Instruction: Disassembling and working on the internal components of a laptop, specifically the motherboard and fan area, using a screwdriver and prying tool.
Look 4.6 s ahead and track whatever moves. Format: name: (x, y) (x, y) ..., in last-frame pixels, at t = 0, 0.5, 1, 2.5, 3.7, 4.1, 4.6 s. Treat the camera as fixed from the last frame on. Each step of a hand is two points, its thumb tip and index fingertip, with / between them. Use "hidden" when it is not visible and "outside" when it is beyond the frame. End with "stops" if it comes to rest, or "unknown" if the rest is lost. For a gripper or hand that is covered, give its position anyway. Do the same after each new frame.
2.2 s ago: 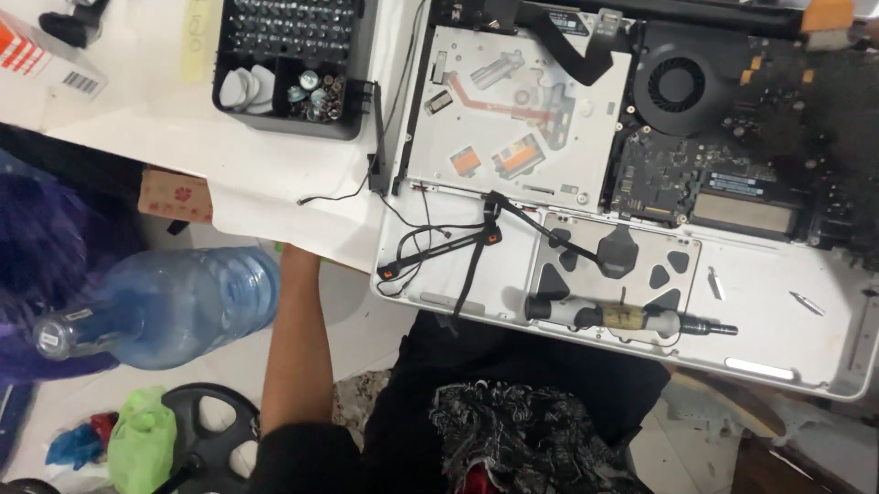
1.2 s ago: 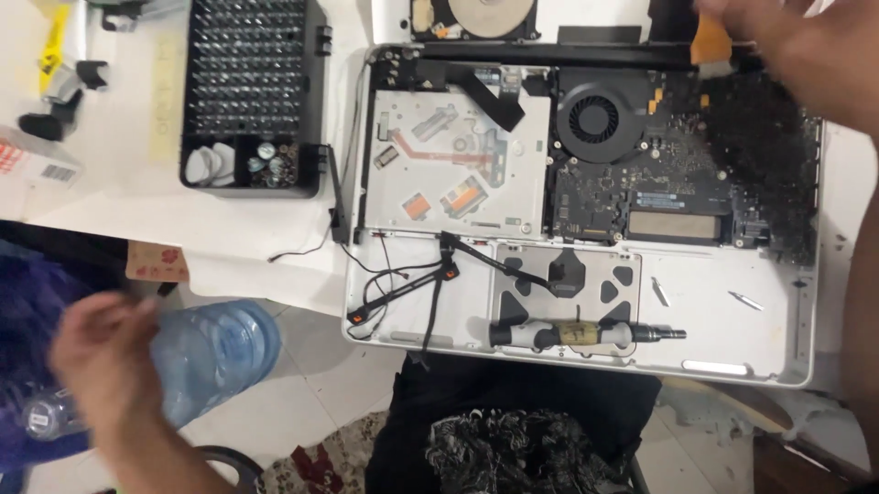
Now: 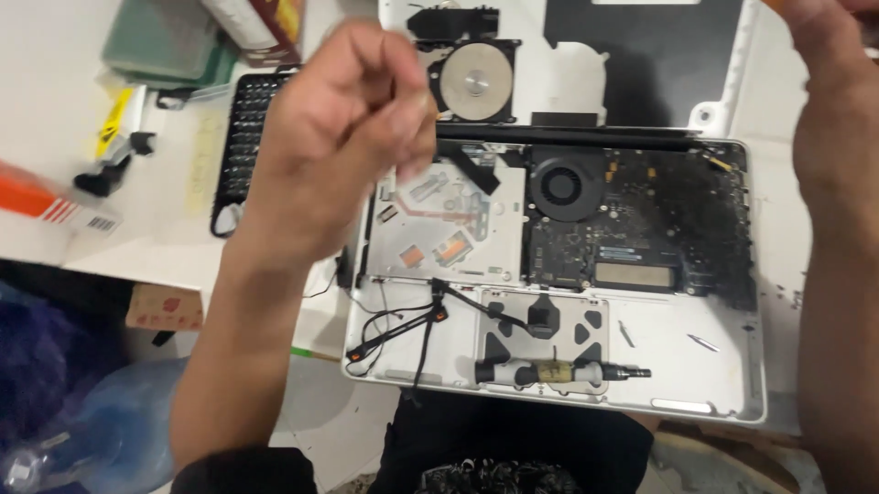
orange-handled brush: (773, 5) (732, 45) (617, 188) (669, 179) (697, 128) (698, 105) (748, 100)
left hand: (420, 98)/(416, 98) (553, 90)/(553, 89) (532, 133)/(555, 134) (552, 219)/(571, 191) (550, 206)/(580, 172) (550, 210)/(577, 167) (550, 206)/(567, 173)
right hand: outside/(813, 3) (696, 69)/(734, 18) (597, 202)/(588, 189) (619, 213)/(617, 184) (658, 158)/(652, 161) (655, 140)/(645, 131) (706, 137)/(692, 130)

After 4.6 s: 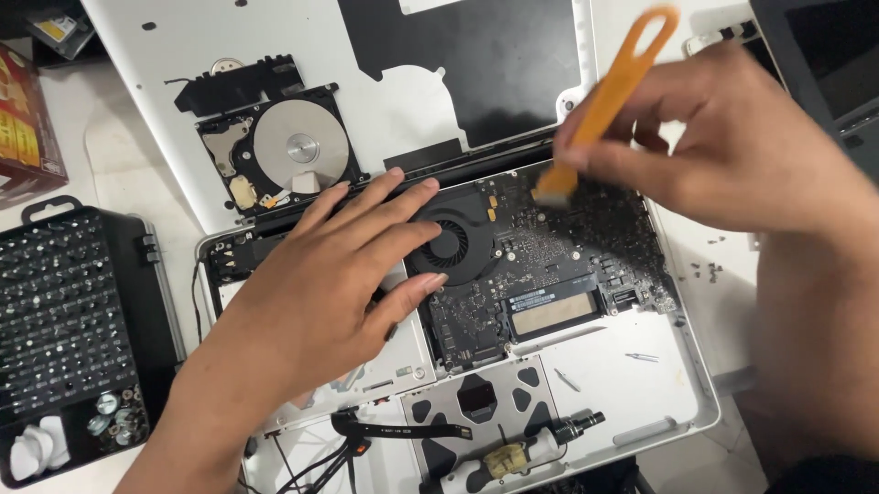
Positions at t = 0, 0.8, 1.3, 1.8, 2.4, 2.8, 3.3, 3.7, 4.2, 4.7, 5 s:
orange-handled brush: (604, 106) (626, 156) (658, 193) (686, 151) (664, 139) (501, 68) (463, 132) stops
left hand: (434, 288)/(442, 231) (430, 288)/(442, 231) (429, 287)/(441, 231) (429, 285)/(441, 226) (432, 288)/(442, 230) (431, 294)/(439, 234) (419, 289)/(422, 221) (414, 284)/(414, 228) (414, 286)/(414, 230) (413, 263)/(376, 246) (328, 229)/(310, 198)
right hand: (574, 161)/(557, 151) (601, 210)/(586, 212) (649, 251)/(616, 242) (663, 206)/(649, 191) (657, 188)/(649, 182) (533, 80)/(482, 55) (625, 342)/(608, 308) (637, 397)/(640, 385) (642, 437)/(618, 411) (603, 413)/(586, 403) (650, 426)/(645, 424)

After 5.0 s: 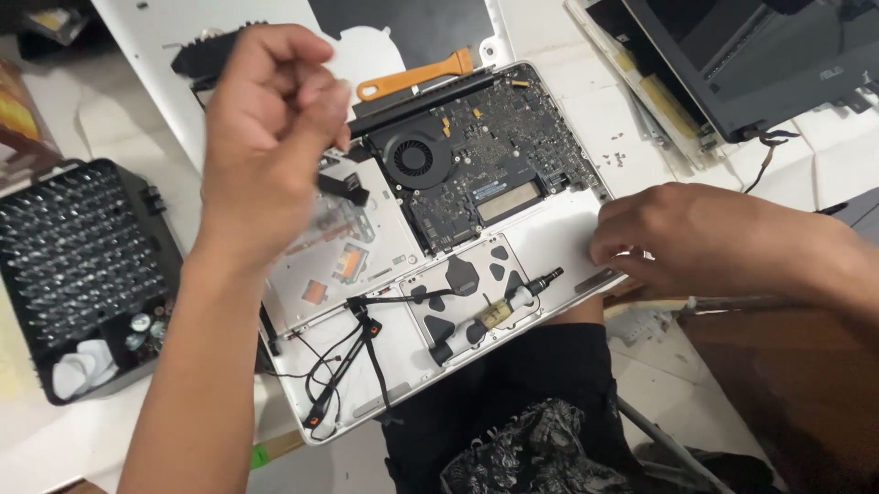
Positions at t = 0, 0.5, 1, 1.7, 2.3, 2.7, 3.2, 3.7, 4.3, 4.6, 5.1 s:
left hand: (342, 89)/(328, 61) (268, 36)/(288, 52) (274, 42)/(296, 57) (348, 98)/(350, 68) (374, 101)/(374, 74) (383, 116)/(393, 101) (410, 158)/(424, 158) (425, 154)/(437, 167) (425, 150)/(442, 165) (430, 159)/(446, 171) (430, 145)/(454, 154)
right hand: (605, 265)/(602, 272) (607, 268)/(604, 275) (622, 267)/(608, 275) (519, 189)/(509, 164) (404, 123)/(396, 99) (403, 135)/(398, 134) (413, 171)/(425, 170) (429, 162)/(446, 174) (426, 176)/(430, 177) (427, 182)/(430, 182) (422, 186)/(426, 178)

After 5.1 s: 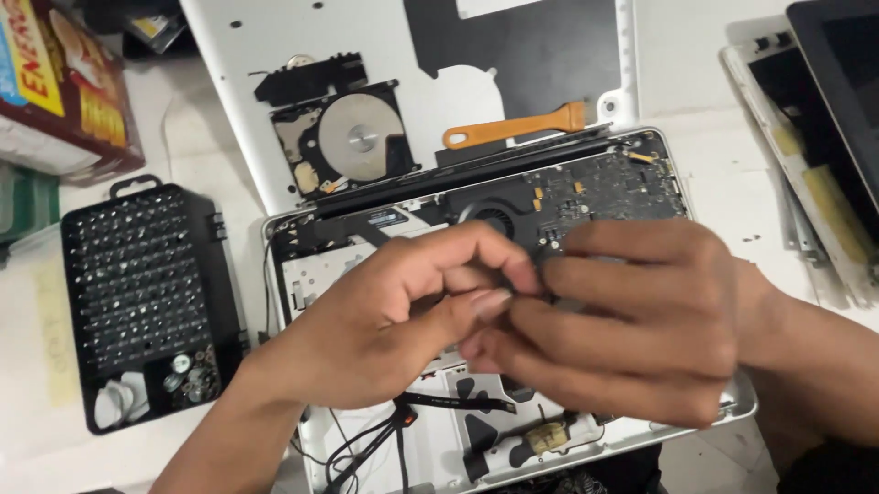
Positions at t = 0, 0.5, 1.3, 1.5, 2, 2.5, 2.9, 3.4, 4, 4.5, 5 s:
left hand: (501, 299)/(529, 298) (502, 303)/(534, 292) (502, 299)/(533, 297) (504, 300)/(536, 299) (502, 298)/(533, 303) (504, 302)/(535, 300) (503, 297)/(534, 301) (506, 300)/(537, 299) (507, 302)/(538, 300) (502, 298)/(532, 275) (488, 294)/(521, 295)
right hand: (480, 352)/(487, 339) (480, 352)/(487, 340) (483, 349)/(490, 337) (484, 354)/(496, 342) (476, 358)/(489, 346) (481, 357)/(491, 342) (476, 357)/(492, 343) (477, 348)/(487, 346) (478, 350)/(488, 341) (508, 358)/(504, 338) (557, 304)/(545, 284)

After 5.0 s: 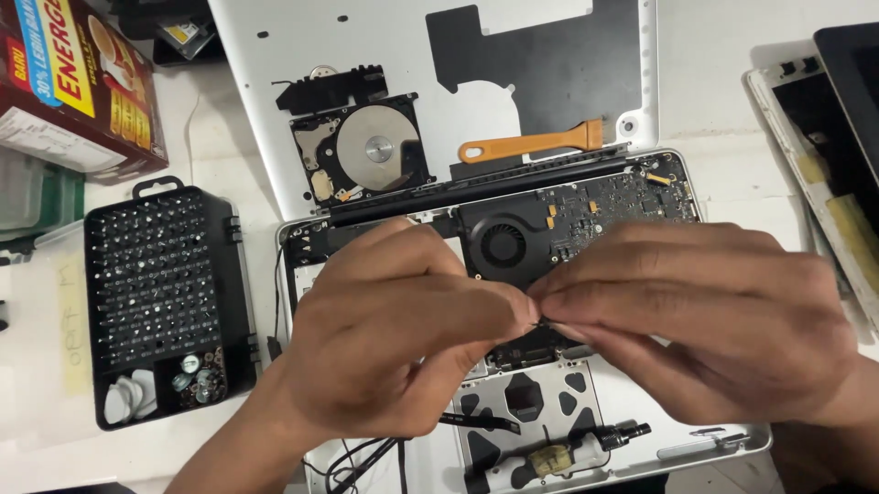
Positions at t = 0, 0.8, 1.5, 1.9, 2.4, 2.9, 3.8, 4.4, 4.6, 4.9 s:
left hand: (486, 310)/(519, 314) (471, 305)/(527, 327) (475, 294)/(521, 308) (490, 279)/(526, 276) (517, 308)/(534, 299) (541, 350)/(545, 338) (507, 308)/(501, 290) (431, 288)/(445, 246) (407, 278)/(448, 230) (404, 283)/(463, 237)
right hand: (555, 325)/(544, 304) (550, 305)/(541, 300) (561, 293)/(541, 288) (556, 272)/(556, 280) (571, 235)/(568, 238) (673, 125)/(674, 139) (696, 120)/(681, 98) (699, 128)/(667, 108) (695, 121)/(665, 97) (663, 84)/(696, 86)

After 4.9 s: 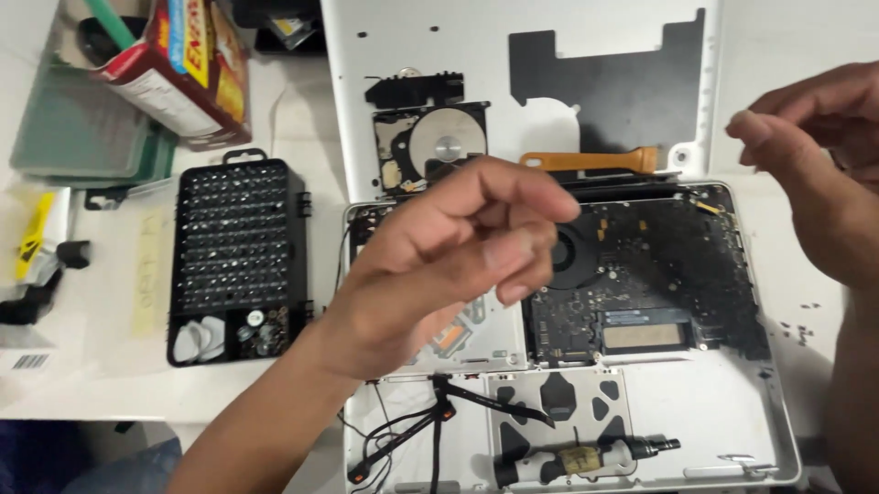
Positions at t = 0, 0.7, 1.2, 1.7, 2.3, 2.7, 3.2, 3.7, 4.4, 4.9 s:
left hand: (515, 251)/(566, 219) (549, 280)/(576, 232) (542, 284)/(582, 250) (530, 296)/(581, 250) (594, 317)/(598, 277) (595, 312)/(607, 302) (580, 308)/(607, 296) (585, 302)/(605, 284) (564, 284)/(590, 257) (566, 282)/(587, 247)
right hand: (733, 120)/(764, 126) (691, 162)/(720, 201) (691, 175)/(715, 209) (686, 178)/(711, 204) (654, 350)/(631, 288) (626, 347)/(601, 293) (623, 323)/(608, 294) (635, 328)/(613, 301) (601, 287)/(610, 274) (628, 248)/(622, 251)

